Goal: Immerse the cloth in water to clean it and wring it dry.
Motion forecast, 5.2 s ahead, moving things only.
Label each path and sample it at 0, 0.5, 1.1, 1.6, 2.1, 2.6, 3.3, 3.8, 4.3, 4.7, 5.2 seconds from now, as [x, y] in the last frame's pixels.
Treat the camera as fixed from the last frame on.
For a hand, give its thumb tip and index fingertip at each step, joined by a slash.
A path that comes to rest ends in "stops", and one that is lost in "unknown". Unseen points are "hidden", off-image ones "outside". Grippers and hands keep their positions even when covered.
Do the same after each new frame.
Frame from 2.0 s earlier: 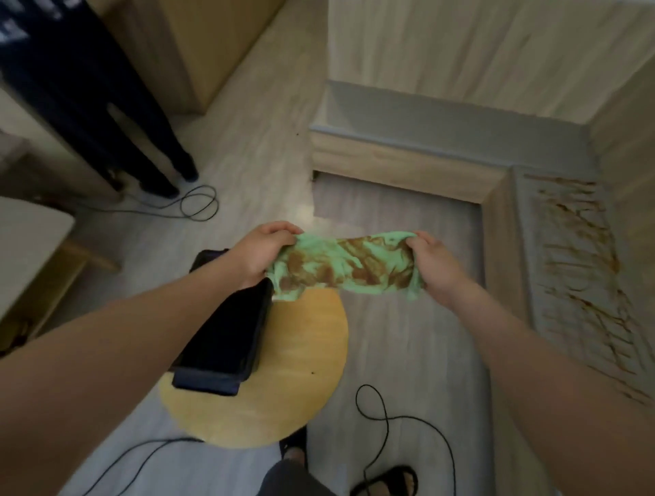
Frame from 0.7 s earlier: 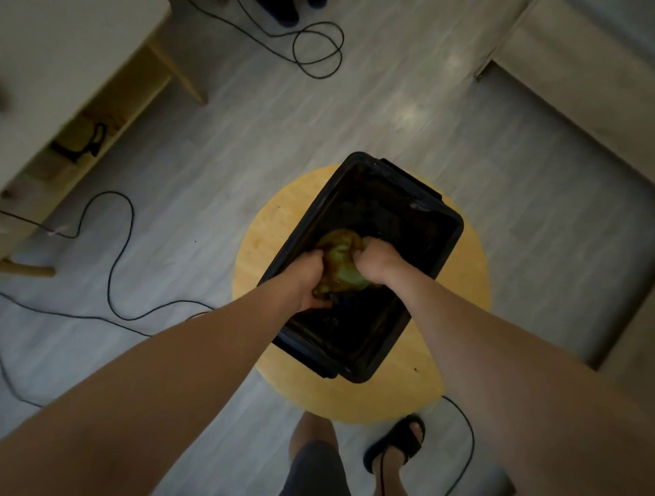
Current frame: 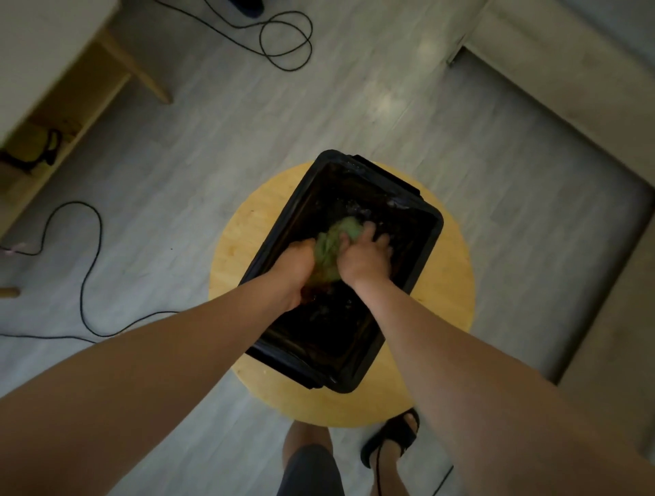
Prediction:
green cloth: [332, 248] [319, 250] [319, 272] [325, 258] [307, 266] [325, 264] [332, 248] [340, 244] [339, 273] [325, 264] [318, 262]
left hand: [317, 242]/[333, 251] [312, 260]/[324, 261] [322, 240]/[339, 257] [312, 256]/[331, 261] [314, 255]/[322, 263] [314, 253]/[322, 260] [322, 234]/[333, 239] [333, 255]/[311, 233] [314, 259]/[304, 281] [319, 255]/[329, 268] [324, 237]/[341, 258]
right hand: [345, 236]/[364, 228] [317, 250]/[318, 279] [328, 243]/[321, 262] [346, 230]/[351, 237] [310, 255]/[310, 284] [352, 232]/[367, 227] [338, 240]/[335, 271] [379, 199]/[377, 234] [352, 243]/[357, 250] [338, 250]/[347, 245] [327, 227]/[322, 254]

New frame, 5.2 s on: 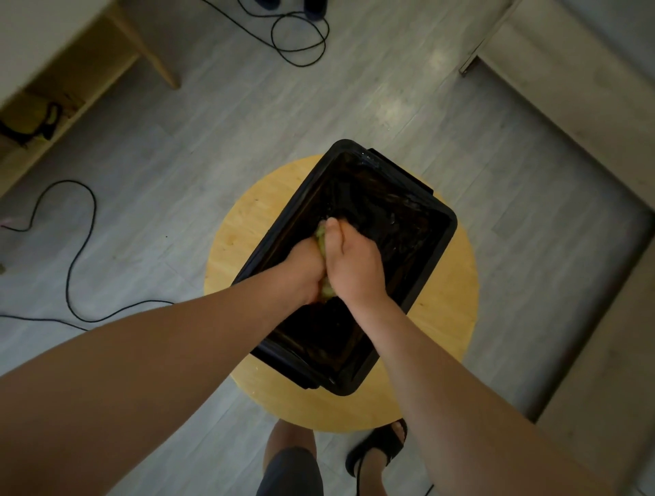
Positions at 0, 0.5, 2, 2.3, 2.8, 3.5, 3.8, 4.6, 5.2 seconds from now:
green cloth: [323, 256] [315, 244] [341, 272] [341, 273] [351, 280] [342, 264] [342, 260] [357, 256] [344, 256]
left hand: [331, 230]/[347, 254] [313, 241]/[330, 251] [326, 234]/[353, 253] [340, 228]/[373, 255] [350, 312]/[360, 303] [347, 304]/[352, 285] [344, 305]/[343, 288] [350, 272]/[345, 246] [363, 305]/[344, 296]
right hand: [336, 220]/[328, 248] [330, 242]/[329, 249] [363, 233]/[353, 239] [360, 234]/[352, 239] [345, 311]/[343, 227] [333, 303]/[338, 245] [347, 284]/[348, 240] [362, 285]/[358, 233] [345, 274]/[349, 236]

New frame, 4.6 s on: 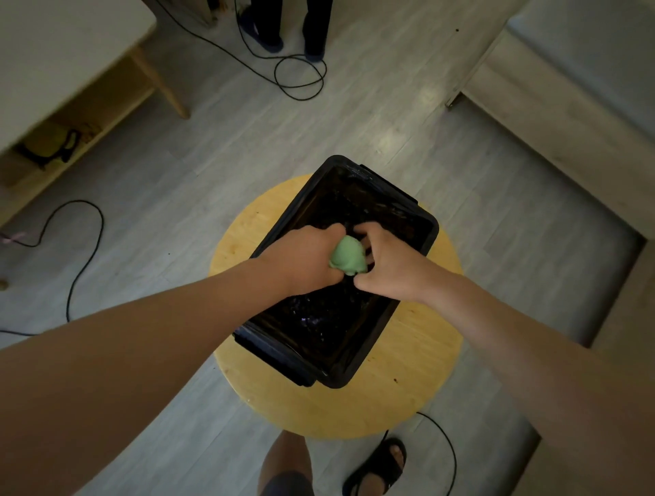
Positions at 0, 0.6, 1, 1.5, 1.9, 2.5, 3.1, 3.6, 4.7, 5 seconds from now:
green cloth: [348, 256] [336, 252] [343, 261] [345, 258] [339, 264] [336, 268] [336, 260] [342, 250] [340, 261] [520, 275]
left hand: [342, 269]/[338, 246] [353, 294]/[335, 287] [325, 263]/[317, 273] [342, 261]/[313, 271] [346, 246]/[333, 275] [321, 262]/[310, 266] [335, 281]/[334, 243] [352, 273]/[332, 275] [324, 276]/[317, 265] [515, 312]/[496, 273]
right hand: [353, 282]/[349, 237] [337, 270]/[340, 236] [357, 264]/[366, 265] [348, 276]/[345, 235] [339, 287]/[340, 228] [349, 288]/[356, 284] [338, 282]/[341, 258] [345, 277]/[339, 226] [342, 285]/[333, 258] [532, 264]/[517, 264]

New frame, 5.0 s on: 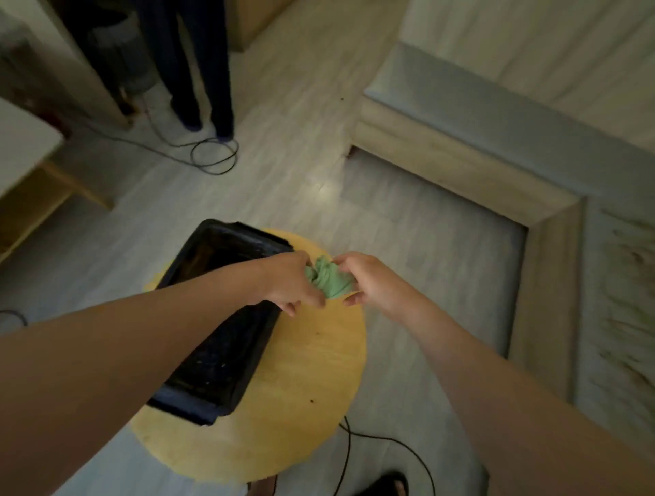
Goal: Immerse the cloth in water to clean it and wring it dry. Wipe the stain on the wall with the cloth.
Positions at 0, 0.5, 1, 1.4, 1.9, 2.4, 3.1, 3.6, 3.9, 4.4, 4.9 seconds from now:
green cloth: [330, 278] outside outside outside outside outside outside outside outside outside outside
left hand: [326, 306]/[315, 281] outside outside outside outside outside outside outside outside outside outside
right hand: [338, 268]/[328, 271] outside outside outside outside outside outside outside outside outside outside

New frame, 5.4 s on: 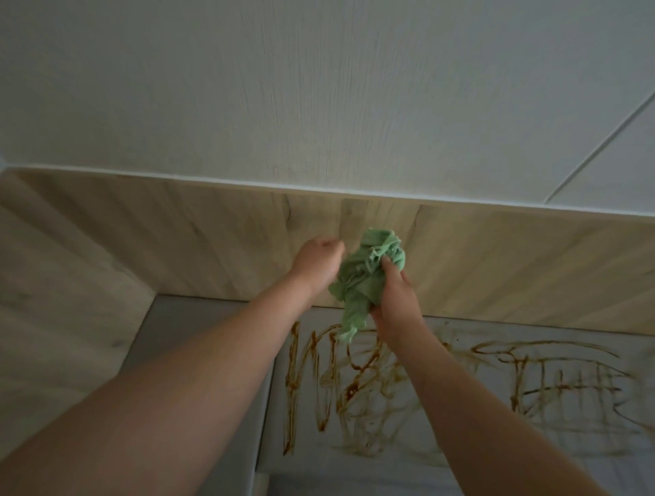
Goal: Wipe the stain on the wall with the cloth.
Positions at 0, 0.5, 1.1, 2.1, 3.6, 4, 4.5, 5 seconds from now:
green cloth: [364, 276] [344, 235] [349, 253] [358, 267] [332, 267] [316, 286] [311, 285] [365, 300]
left hand: [339, 244]/[347, 253] [322, 242]/[319, 221] [324, 222]/[303, 196] [358, 248]/[357, 242] [291, 269]/[280, 249] [275, 273]/[265, 256] [267, 285]/[256, 269] [288, 305]/[292, 282]
right hand: [381, 258]/[374, 253] [356, 248]/[352, 220] [363, 231]/[354, 219] [371, 251]/[376, 232] [322, 274]/[309, 264] [313, 301]/[296, 294] [302, 301]/[285, 292] [363, 311]/[348, 305]

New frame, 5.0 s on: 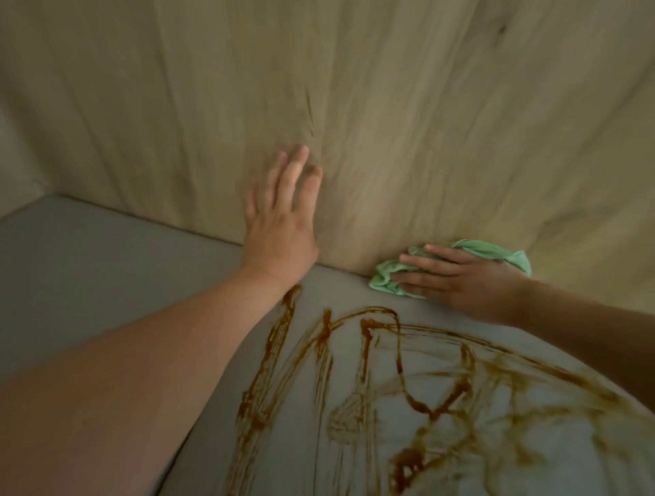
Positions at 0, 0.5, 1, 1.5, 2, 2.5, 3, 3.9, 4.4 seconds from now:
green cloth: [448, 260] [479, 246] [561, 133] outside [604, 156] outside outside outside outside
left hand: [292, 227]/[314, 168] [356, 187]/[405, 109] [468, 86]/outside outside outside outside outside outside unknown
right hand: [443, 281]/[406, 270] [463, 268]/[428, 255] [512, 158]/[489, 103] outside [555, 185]/[560, 120] outside outside outside outside

